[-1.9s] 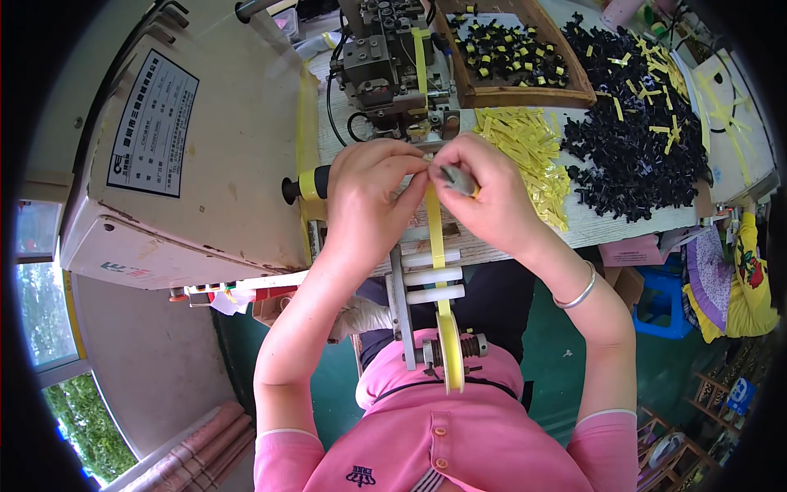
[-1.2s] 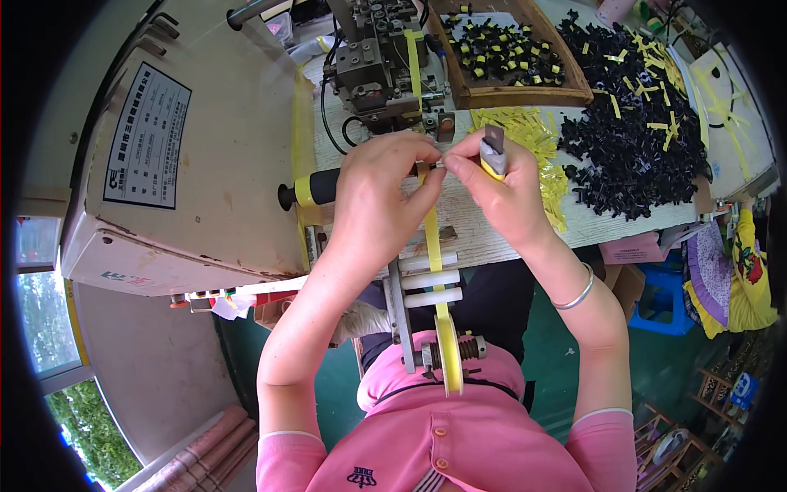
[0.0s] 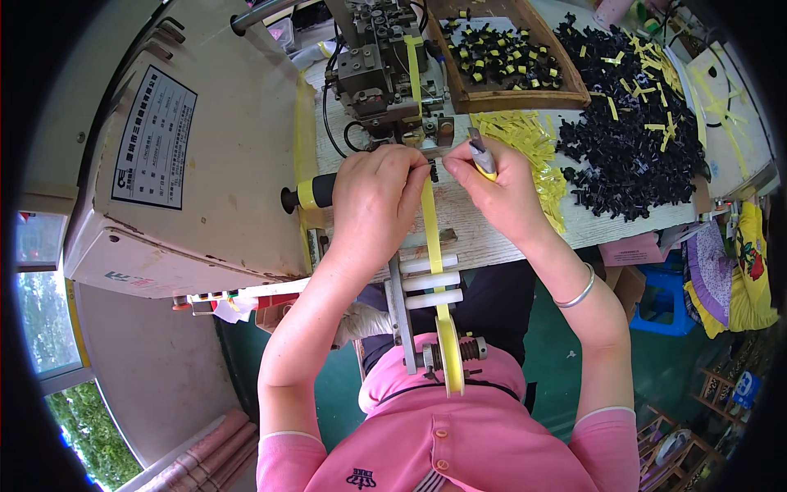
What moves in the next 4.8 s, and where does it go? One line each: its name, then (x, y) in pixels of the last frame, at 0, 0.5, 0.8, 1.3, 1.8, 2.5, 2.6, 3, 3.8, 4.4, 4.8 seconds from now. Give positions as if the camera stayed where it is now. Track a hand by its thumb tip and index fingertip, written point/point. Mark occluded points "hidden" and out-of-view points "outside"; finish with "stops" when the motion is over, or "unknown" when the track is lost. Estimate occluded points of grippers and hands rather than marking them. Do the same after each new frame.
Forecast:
yellow utility knife: (483, 159) (479, 160) (485, 152) (474, 157) (474, 161) (484, 170) (471, 198) (457, 215) (448, 225) (443, 230) (437, 217)
right hand: (448, 162)/(450, 165) (453, 163)/(456, 166) (457, 156)/(460, 158) (449, 161)/(453, 165) (448, 164)/(451, 168) (466, 168)/(472, 163) (458, 186)/(455, 194) (444, 192)/(438, 217) (430, 196)/(433, 224) (428, 199)/(427, 222) (427, 184)/(419, 206)

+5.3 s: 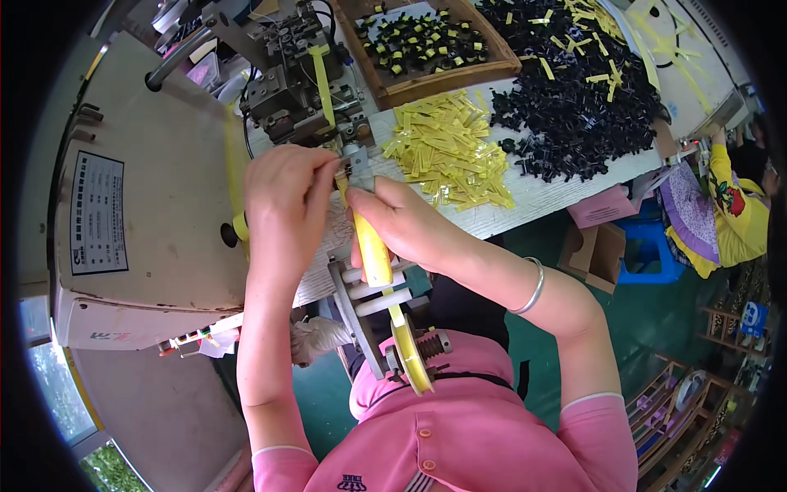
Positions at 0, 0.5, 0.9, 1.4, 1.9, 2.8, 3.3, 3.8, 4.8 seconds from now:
yellow utility knife: (368, 218) (397, 215) (394, 224) (455, 133) (460, 103) (444, 178) (444, 195) (451, 193) (430, 188)
short yellow tape strip: hidden hidden hidden hidden hidden (403, 181) (389, 196) (388, 208) (387, 199)
left hand: (326, 166)/(324, 161) (316, 185)/(312, 163) (329, 194)/(329, 176) (336, 185)/(334, 175) (338, 185)/(337, 176) (387, 207)/(394, 205) (373, 200)/(378, 195) (374, 201)/(375, 202) (319, 190)/(320, 170)
right hand: (346, 190)/(351, 215) (373, 187)/(373, 208) (367, 236)/(387, 220) (422, 144)/(437, 147) (450, 124)/(467, 119) (392, 193)/(377, 189) (397, 208)/(402, 205) (398, 210)/(399, 205) (389, 210)/(389, 209)

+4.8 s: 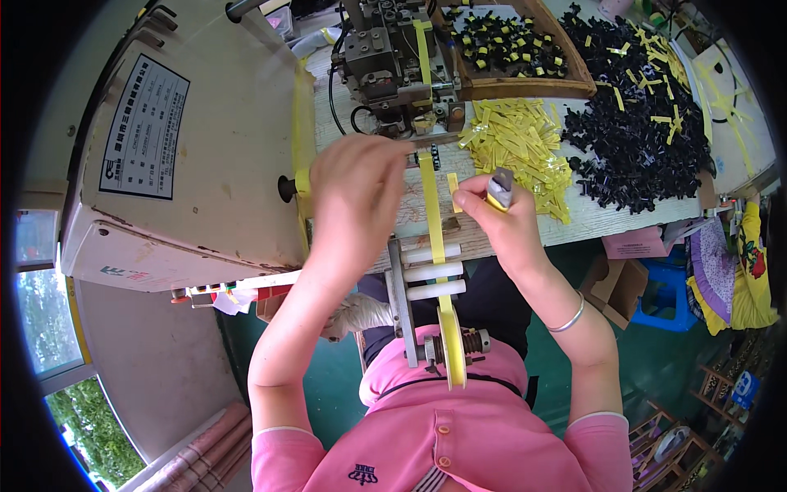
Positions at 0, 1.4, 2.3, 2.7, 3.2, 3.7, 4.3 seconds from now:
yellow utility knife: (499, 191) (480, 187) (489, 171) (478, 179) (479, 182) (474, 233) (482, 214)
short yellow tape strip: (455, 192) hidden (423, 157) (424, 156) hidden hidden hidden
left hand: (396, 166)/(403, 147) (417, 161)/(417, 149) (418, 165)/(418, 154) (422, 161)/(417, 160) (424, 169)/(420, 154) (421, 174)/(417, 167) (420, 175)/(417, 168)
right hand: (455, 203)/(454, 201) (440, 193)/(432, 187) (454, 171)/(452, 171) (457, 165)/(456, 167) (454, 172)/(456, 169) (458, 204)/(446, 217) (473, 196)/(456, 185)

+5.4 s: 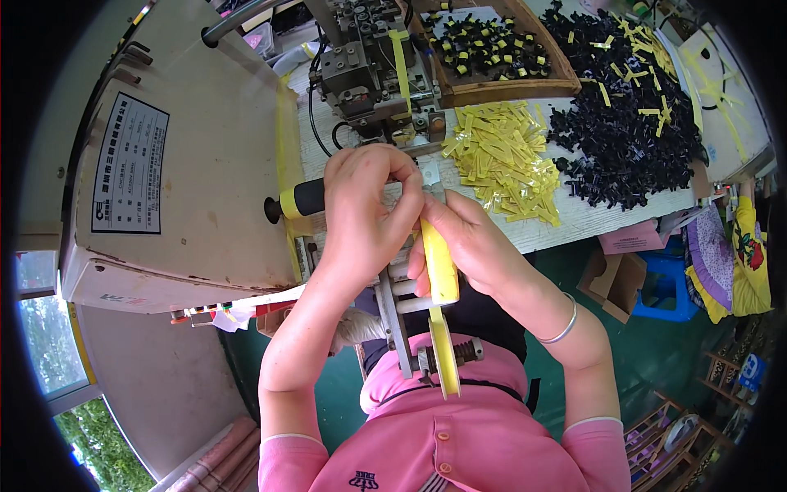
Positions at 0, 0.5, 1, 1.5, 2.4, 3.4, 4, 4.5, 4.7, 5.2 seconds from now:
yellow utility knife: (437, 234) (477, 219) (444, 201) (440, 185) (419, 205) (574, 146) (417, 166) (467, 147) (469, 159) (459, 144)
left hand: (411, 183)/(403, 178) (341, 170)/(334, 199) (411, 205)/(404, 157) (409, 203)/(405, 158) (386, 191)/(381, 167) (373, 187)/(370, 172) (380, 183)/(372, 170) (383, 183)/(370, 172) (383, 183)/(371, 171) (408, 179)/(400, 159)
right hand: (423, 193)/(416, 223) (456, 205)/(450, 212) (464, 212)/(462, 195) (461, 197)/(459, 189) (424, 205)/(415, 166) (570, 161)/(574, 148) (419, 176)/(422, 158) (431, 174)/(422, 161) (434, 165)/(428, 159) (425, 146)/(428, 154)

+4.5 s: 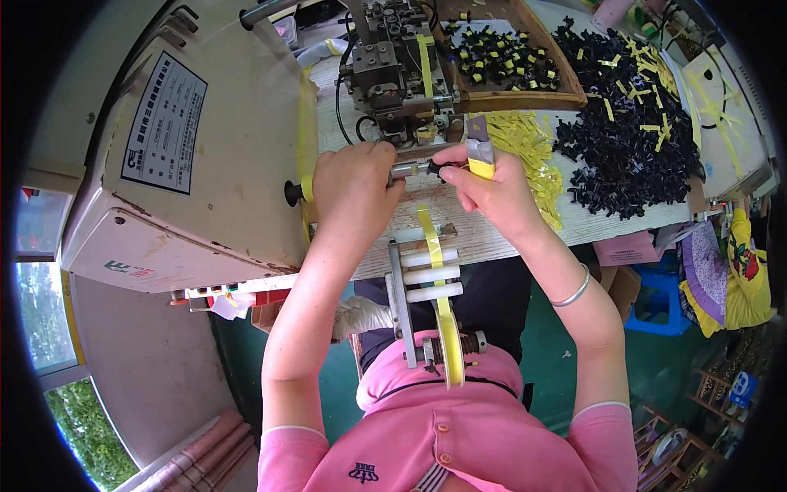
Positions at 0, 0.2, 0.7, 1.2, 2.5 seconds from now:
yellow utility knife: (480, 150) (481, 161) (473, 147) (485, 64) (474, 160)
left hand: (396, 179)/(385, 167) (396, 179)/(386, 167) (422, 176)/(416, 157) stops
right hand: (444, 173)/(436, 161) (448, 165)/(442, 159) (440, 146)/(442, 155) (445, 42)/(438, 53) (447, 174)/(449, 180)

